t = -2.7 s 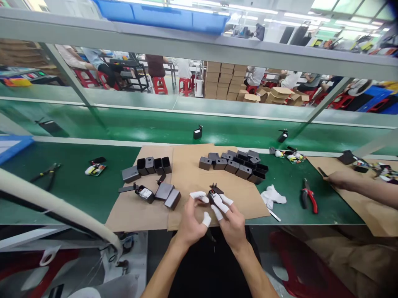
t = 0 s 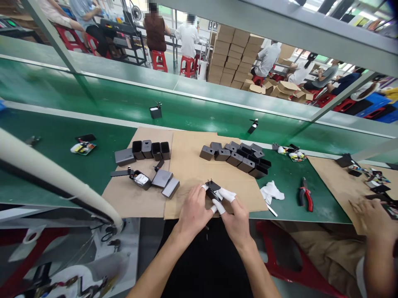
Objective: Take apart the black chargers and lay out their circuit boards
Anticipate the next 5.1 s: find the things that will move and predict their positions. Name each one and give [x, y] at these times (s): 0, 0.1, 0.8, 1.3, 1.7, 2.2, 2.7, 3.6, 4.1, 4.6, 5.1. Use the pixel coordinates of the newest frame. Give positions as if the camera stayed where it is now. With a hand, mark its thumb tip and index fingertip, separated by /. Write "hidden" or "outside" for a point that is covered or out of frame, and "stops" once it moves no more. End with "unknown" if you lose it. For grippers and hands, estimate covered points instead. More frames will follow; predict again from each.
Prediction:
black charger with open plug cover: [141, 180] [141, 180] [141, 180] [141, 180] [154, 182] [159, 198] [152, 205] [140, 232] [144, 224] [138, 193] [145, 189]
black charger with open plug cover: [162, 179] [162, 179] [162, 179] [162, 179] [162, 179] [162, 179] [162, 179] [161, 186] [167, 194] [173, 195] [175, 172]
left hand: [210, 202]/[211, 193] [210, 201]/[211, 193] [175, 202]/[161, 195] [148, 185]/[130, 180] [160, 184]/[138, 186] [141, 208]/[150, 183] [133, 212]/[140, 190] [120, 243]/[121, 227] [126, 232]/[130, 216] [147, 196]/[137, 188] [154, 196]/[136, 179]
right hand: [218, 201]/[220, 190] [219, 201]/[224, 189] [219, 199]/[227, 186] [217, 201]/[229, 187] [218, 201]/[228, 186] [216, 201]/[227, 185] [219, 202]/[231, 192] [156, 178]/[157, 181] [159, 189]/[161, 184] [169, 204]/[174, 184] [176, 188]/[169, 166]

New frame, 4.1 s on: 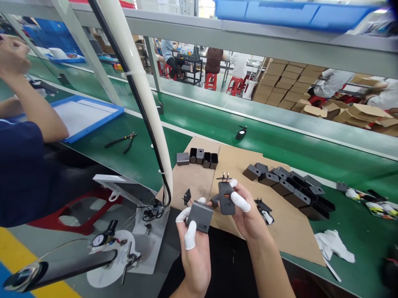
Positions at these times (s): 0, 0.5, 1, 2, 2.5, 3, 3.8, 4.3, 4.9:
black charger with open plug cover: [200, 216] [194, 189] [195, 187] stops
black charger with open plug cover: [226, 198] [231, 200] [227, 180] [211, 178] stops
left hand: [191, 216]/[191, 205] [203, 194]/[195, 185] [202, 196]/[192, 176] [203, 196]/[191, 179] [248, 223]/[252, 216] [258, 230]/[261, 212] [260, 227]/[262, 212] [256, 223]/[260, 209] [254, 219]/[256, 207]
right hand: [229, 192]/[223, 188] [235, 207]/[234, 191] [228, 195]/[227, 174] [261, 210]/[272, 193] [264, 216]/[273, 206] [272, 231]/[284, 223] [270, 230]/[277, 218] [271, 228]/[279, 217] [271, 225]/[278, 214]

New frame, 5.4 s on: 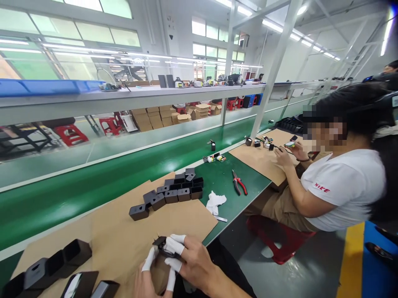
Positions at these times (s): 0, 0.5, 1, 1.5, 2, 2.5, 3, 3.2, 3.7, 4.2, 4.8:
black charger with open plug cover: [164, 247] [166, 251] [162, 288] outside outside [176, 248] [174, 250] [173, 250] [171, 247] [171, 245] [171, 250]
black charger with open plug cover: [78, 286] [78, 286] [78, 286] [78, 286] [78, 286] [78, 286] outside outside outside outside outside
black charger with open plug cover: [80, 296] [80, 296] [80, 296] [80, 296] [80, 296] [80, 296] outside outside outside outside outside
right hand: [166, 262]/[165, 242] [169, 262]/[172, 243] outside/[169, 279] outside outside/[154, 293] [175, 258]/[179, 232] [173, 261]/[176, 235] [173, 260]/[175, 234] [171, 256]/[173, 234] [172, 252]/[175, 232] [173, 256]/[171, 247]

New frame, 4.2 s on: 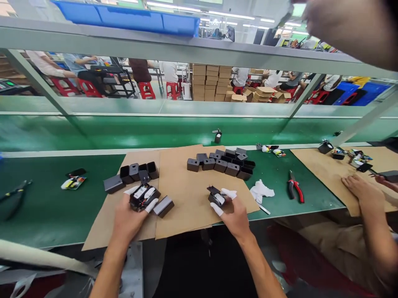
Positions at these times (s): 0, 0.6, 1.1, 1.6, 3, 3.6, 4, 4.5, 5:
black charger with open plug cover: [139, 195] [129, 216] [128, 209] [128, 208] [129, 204] stops
black charger with open plug cover: [150, 196] [145, 205] stops
left hand: [155, 199]/[142, 187] [126, 214]/[138, 198] [132, 209]/[126, 201] [148, 205]/[127, 196] [206, 228]/[192, 210] [218, 208]/[212, 195] [219, 208]/[212, 194] [217, 209]/[212, 197] [216, 210]/[212, 196]
right hand: [216, 203]/[222, 191] [217, 207]/[218, 199] [218, 208]/[217, 198] [219, 207]/[217, 199] [226, 205]/[226, 194] [221, 204]/[216, 194] [228, 206]/[225, 198] [223, 211]/[222, 199] [221, 208]/[222, 196]

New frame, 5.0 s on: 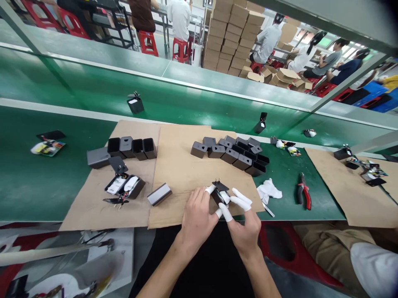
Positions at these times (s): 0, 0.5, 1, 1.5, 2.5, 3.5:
black charger with open plug cover: [221, 195] [222, 193] [232, 192] [223, 189] [277, 202] [216, 198]
left hand: [218, 205]/[216, 191] [215, 208]/[215, 190] [208, 198]/[204, 185] [208, 197]/[204, 186] [211, 195]/[206, 186] [212, 210]/[215, 190]
right hand: [225, 205]/[230, 194] [227, 206]/[228, 197] [230, 206]/[230, 197] [228, 201]/[224, 193] [287, 211]/[279, 193] [216, 207]/[224, 193]

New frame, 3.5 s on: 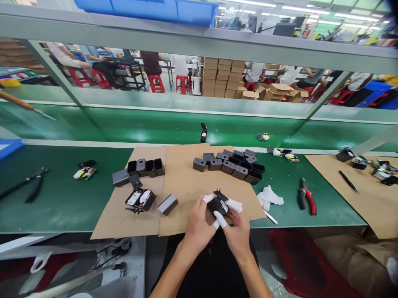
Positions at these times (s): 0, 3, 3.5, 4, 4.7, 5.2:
black charger with open plug cover: [218, 205] [193, 190] [191, 195] stops
empty black charger shell: [167, 204] [167, 204] [167, 204] [167, 204] [169, 207] [174, 242]
circuit board with black plug cover: [290, 156] [306, 149] [208, 222] [189, 231] [235, 196] [227, 202]
left hand: [215, 217]/[215, 198] [205, 197]/[183, 190] [214, 238]/[205, 219] [181, 237]/[186, 227] [172, 212]/[163, 201] [184, 247]/[167, 252]
right hand: [217, 213]/[224, 201] [304, 148]/[304, 156] [205, 223]/[207, 209] [207, 242]/[199, 217] [225, 197]/[233, 190] [221, 205]/[228, 197]

